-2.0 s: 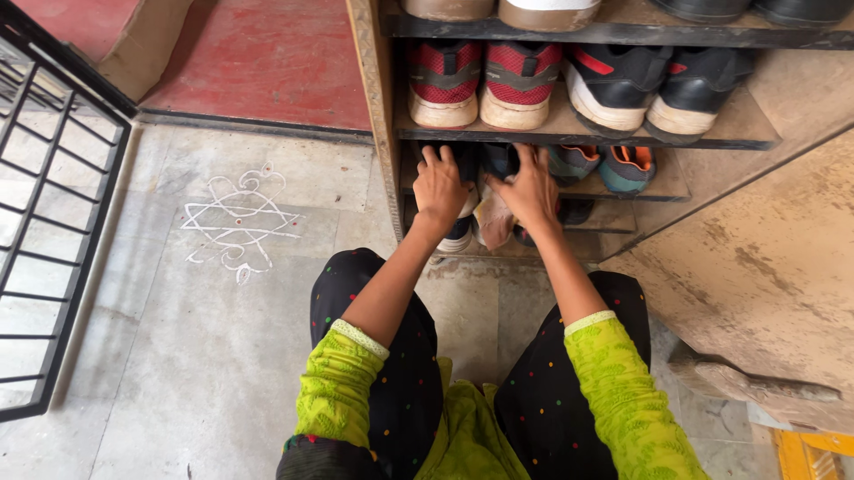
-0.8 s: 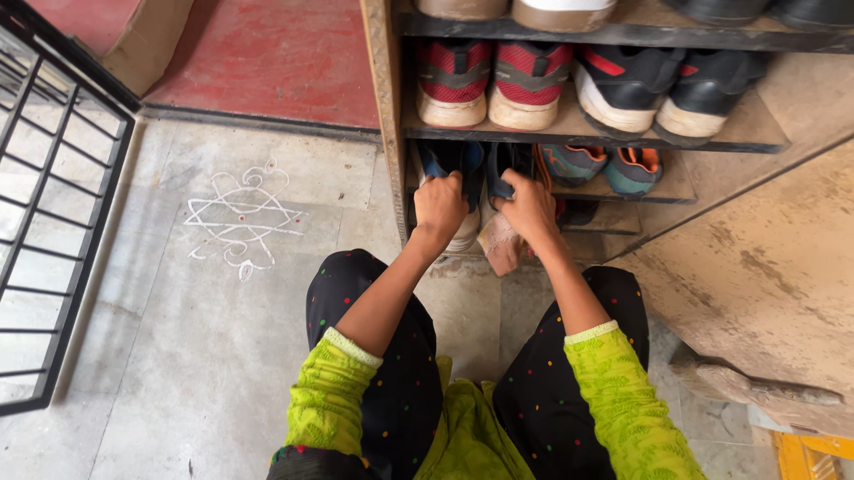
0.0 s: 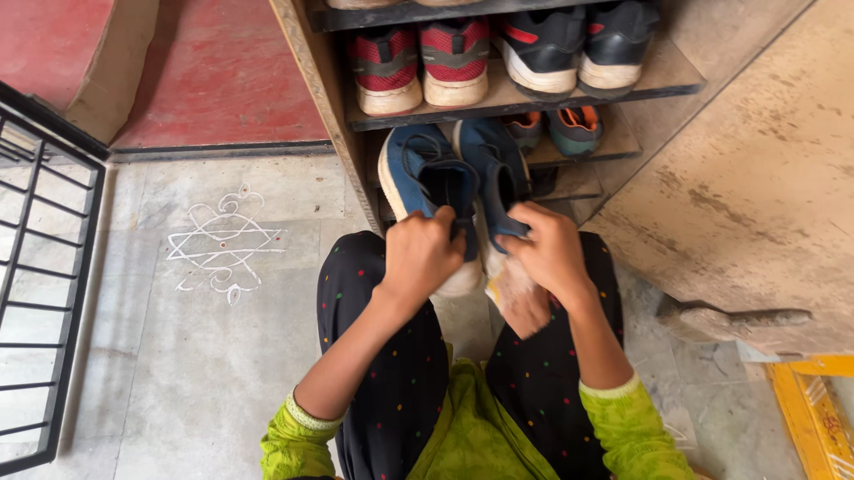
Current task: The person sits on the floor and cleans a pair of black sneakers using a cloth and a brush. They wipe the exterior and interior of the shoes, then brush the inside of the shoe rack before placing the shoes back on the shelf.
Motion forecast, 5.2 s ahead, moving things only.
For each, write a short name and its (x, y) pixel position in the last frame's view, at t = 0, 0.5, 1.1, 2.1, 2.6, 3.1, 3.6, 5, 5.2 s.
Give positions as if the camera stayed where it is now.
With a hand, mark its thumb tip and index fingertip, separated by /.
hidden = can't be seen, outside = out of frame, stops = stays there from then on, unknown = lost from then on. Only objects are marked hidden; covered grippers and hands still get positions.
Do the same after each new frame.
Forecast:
blue sneaker with white sole: (427, 193) (610, 267) (643, 386) (628, 392) (606, 398) stops
blue sneaker with white sole: (496, 180) (709, 281) (723, 420) (670, 432) (625, 448) stops
grey-teal sneaker with orange laces: (524, 129) (524, 129) (524, 129) (524, 129) (524, 129) (529, 149) (579, 203) (670, 408) (658, 394)
grey-teal sneaker with orange laces: (575, 129) (575, 129) (575, 129) (575, 129) (575, 129) (590, 148) (640, 216) (699, 455) (687, 438)
beige and red cloth: (518, 296) (701, 425) outside (605, 461) (597, 251) (583, 210) (646, 330) outside outside
left hand: (459, 232)/(445, 230) (651, 330)/(638, 325) (673, 424)/(670, 415) (637, 380)/(634, 371) (566, 174)/(538, 132) (540, 173)/(533, 141) (610, 284)/(593, 257) (648, 448)/(662, 430) (635, 447)/(639, 436)
right hand: (499, 240)/(510, 227) (682, 353)/(693, 341) (690, 444)/(700, 432) (608, 423)/(619, 421) (589, 214)/(628, 183) (574, 172)/(598, 152) (634, 281)/(656, 274) (669, 469)/outside (645, 460)/(659, 467)

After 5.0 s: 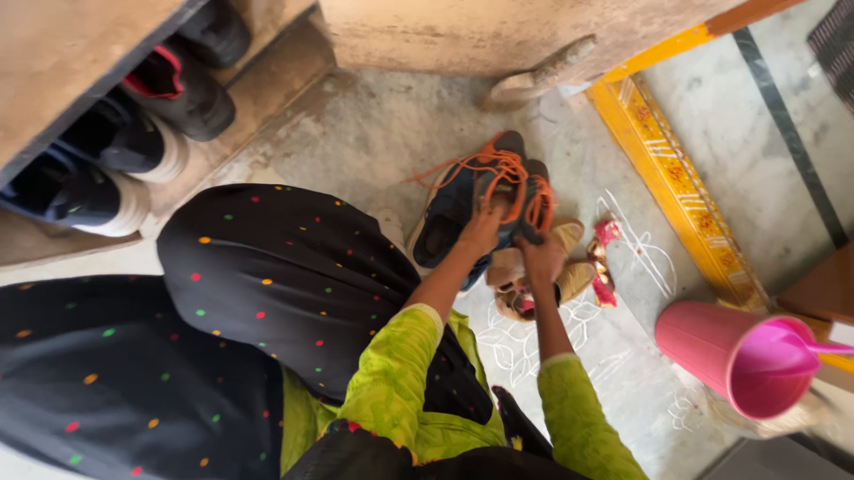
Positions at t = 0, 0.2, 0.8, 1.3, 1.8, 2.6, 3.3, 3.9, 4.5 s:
grey-teal sneaker with orange laces: (535, 207) (523, 196) (532, 190) (533, 181) stops
beige and red cloth: (507, 271) (494, 274) (495, 230) stops
worn hand brush: (540, 77) (540, 77) (540, 77) (540, 77) (540, 77) (603, 82) (608, 82) (559, 106) (418, 114)
left hand: (495, 227)/(501, 204) (485, 233)/(487, 219) (460, 205)/(456, 203) (444, 210)/(442, 208) (441, 216)/(439, 213) (440, 219)/(433, 213) (455, 222)/(443, 215) (482, 174)/(462, 177) (461, 111)/(460, 101)
right hand: (515, 236)/(537, 231) (497, 239)/(511, 235) (528, 200)/(519, 206) (547, 144)/(553, 129) (560, 49)/(568, 43) (586, 120)/(612, 88) (618, 104)/(623, 95) (569, 141)/(588, 145) (523, 117)/(488, 46)

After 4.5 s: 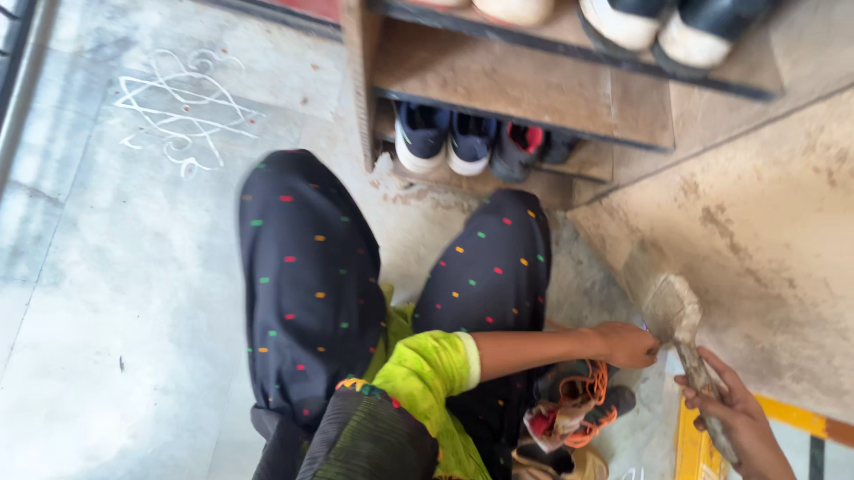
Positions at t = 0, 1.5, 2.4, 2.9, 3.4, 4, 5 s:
worn hand brush: (683, 340) (481, 108) (493, 106) (494, 111) (498, 121) (500, 113) (494, 125)
left hand: (648, 362)/(644, 358) (487, 130)/(485, 113) (519, 172)/(485, 127) (504, 151)/(487, 101) (510, 161)/(514, 115) (515, 134)/(516, 105) (499, 153)/(513, 127)
right hand: (693, 400)/(699, 355) (491, 115)/(493, 103) (495, 112)/(503, 100) (502, 114)/(498, 105) (514, 135)/(511, 120) (506, 120)/(512, 110) (516, 136)/(517, 127)

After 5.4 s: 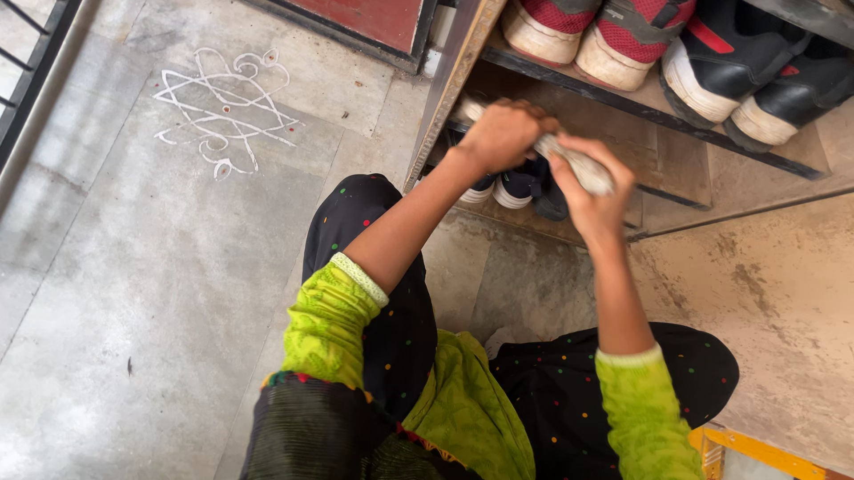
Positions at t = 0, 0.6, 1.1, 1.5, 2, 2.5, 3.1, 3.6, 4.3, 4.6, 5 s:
worn hand brush: (540, 140) (548, 176) (533, 137) (541, 152) (522, 133) (567, 172) (551, 159) (564, 165) (546, 114) (528, 93) (528, 102)
left hand: (531, 159)/(554, 127) (535, 175)/(556, 163) (527, 152)/(521, 112) (522, 160)/(537, 143) (506, 141)/(505, 124) (540, 178)/(560, 159) (539, 172)/(551, 146) (553, 173)/(569, 146) (547, 135)/(549, 110) (519, 106)/(525, 85) (524, 117)/(524, 84)
right hand: (553, 160)/(557, 142) (575, 188)/(576, 170) (540, 142)/(547, 136) (573, 162)/(573, 151) (536, 145)/(542, 135) (598, 191)/(602, 174) (557, 187)/(568, 172) (573, 199)/(586, 176) (551, 134)/(561, 120) (514, 86)/(524, 81) (516, 93)/(521, 89)

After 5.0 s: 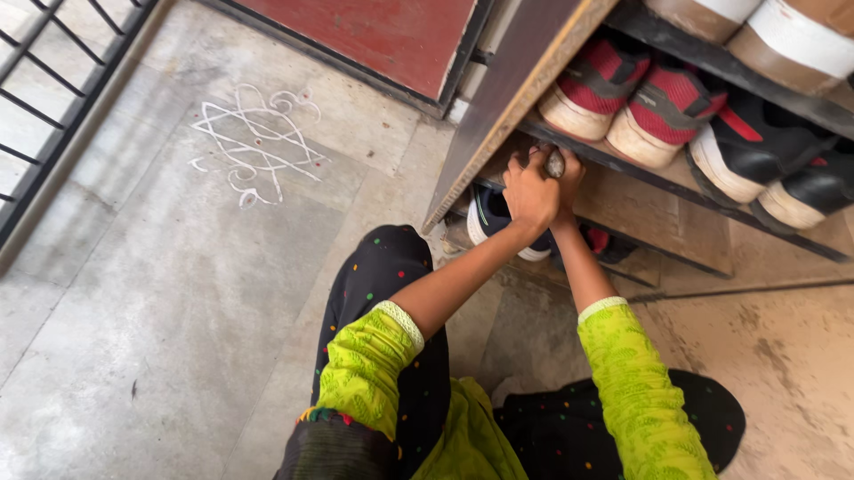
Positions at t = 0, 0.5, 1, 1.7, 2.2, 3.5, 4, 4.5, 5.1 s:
worn hand brush: (550, 161) (543, 188) (557, 182) (569, 211) (561, 218) (601, 242) (604, 233) (572, 216) (587, 224)
left hand: (546, 177)/(547, 144) (523, 192)/(526, 179) (556, 192)/(562, 168) (553, 220)/(567, 198) (537, 218)/(534, 184) (584, 252)/(590, 226) (579, 221)/(601, 203) (561, 259)/(574, 201) (578, 237)/(592, 209)
right hand: (538, 152)/(543, 148) (559, 220)/(566, 197) (565, 196)/(569, 175) (593, 226)/(593, 208) (575, 235)/(581, 219) (608, 269)/(619, 254) (612, 275)/(632, 253) (601, 291)/(593, 243) (599, 284)/(606, 245)

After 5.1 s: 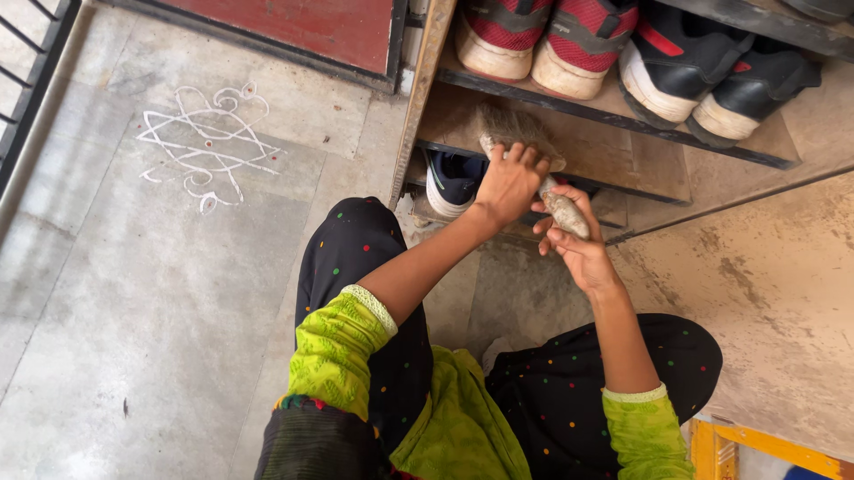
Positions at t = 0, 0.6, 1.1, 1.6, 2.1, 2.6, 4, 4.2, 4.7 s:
worn hand brush: (536, 173) (534, 132) (545, 114) (559, 141) (575, 178) (552, 144) (573, 165) (597, 193) (549, 137)
left hand: (532, 189)/(542, 159) (529, 148)/(535, 120) (527, 97)/(523, 84) (547, 152)/(555, 135) (551, 188)/(573, 160) (540, 154)/(552, 128) (547, 166)/(551, 160) (570, 193)/(579, 183) (526, 135)/(527, 132)
right hand: (551, 229)/(555, 190) (530, 156)/(538, 138) (526, 98)/(540, 80) (556, 149)/(563, 132) (592, 192)/(593, 177) (559, 148)/(560, 139) (588, 175)/(589, 164) (612, 205)/(613, 193) (553, 152)/(558, 139)

